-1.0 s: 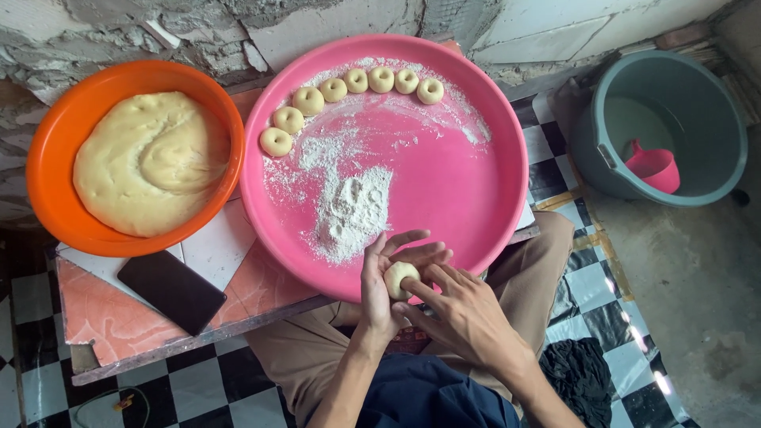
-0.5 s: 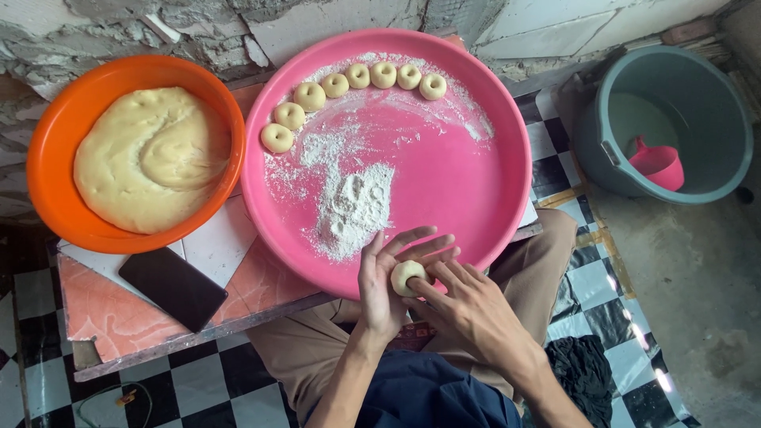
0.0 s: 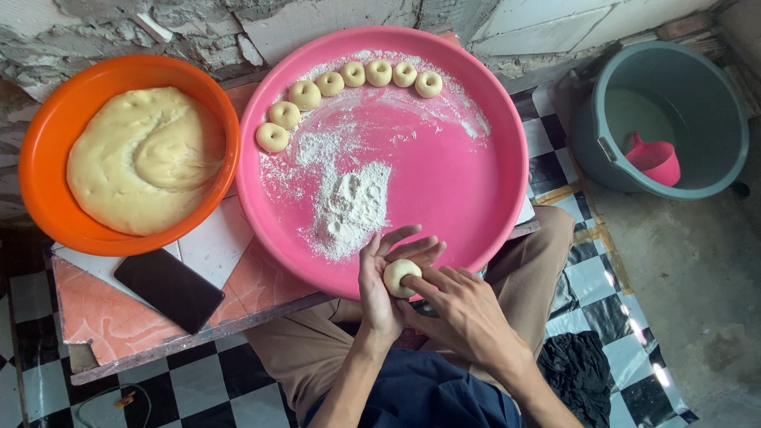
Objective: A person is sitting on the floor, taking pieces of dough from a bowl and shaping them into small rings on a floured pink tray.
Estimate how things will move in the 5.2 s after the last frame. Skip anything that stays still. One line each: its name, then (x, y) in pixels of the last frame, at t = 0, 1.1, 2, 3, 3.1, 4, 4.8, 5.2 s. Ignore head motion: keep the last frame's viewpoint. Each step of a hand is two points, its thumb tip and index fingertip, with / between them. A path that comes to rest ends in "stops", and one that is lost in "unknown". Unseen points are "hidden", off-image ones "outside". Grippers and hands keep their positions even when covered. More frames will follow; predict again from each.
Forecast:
left hand: (372, 238)/(416, 227) (370, 238)/(418, 228) (372, 239)/(419, 230) (372, 241)/(416, 230) (373, 241)/(420, 229) (383, 239)/(427, 230) (389, 242)/(430, 234) (377, 240)/(422, 224)

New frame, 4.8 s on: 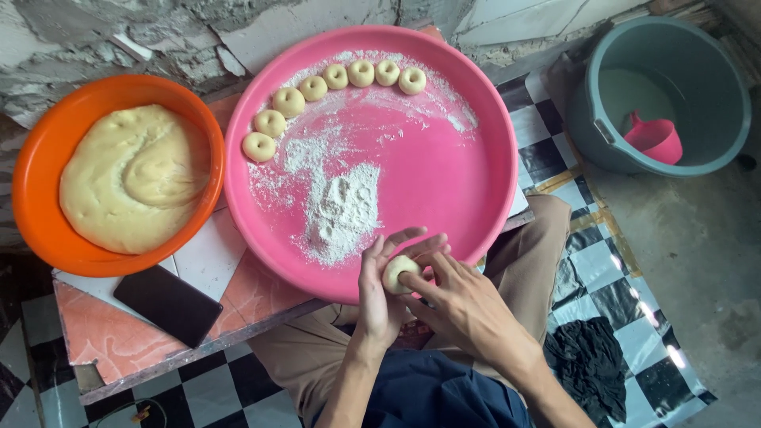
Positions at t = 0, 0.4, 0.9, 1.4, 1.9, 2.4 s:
left hand: (377, 240)/(419, 229) (364, 239)/(409, 220) (363, 245)/(397, 215) (354, 234)/(403, 208) (376, 230)/(417, 211) (382, 238)/(421, 229)
right hand: (413, 304)/(408, 280) (408, 301)/(403, 273) (400, 303)/(403, 271) (399, 316)/(397, 290) (402, 311)/(400, 283) (403, 305)/(403, 282)

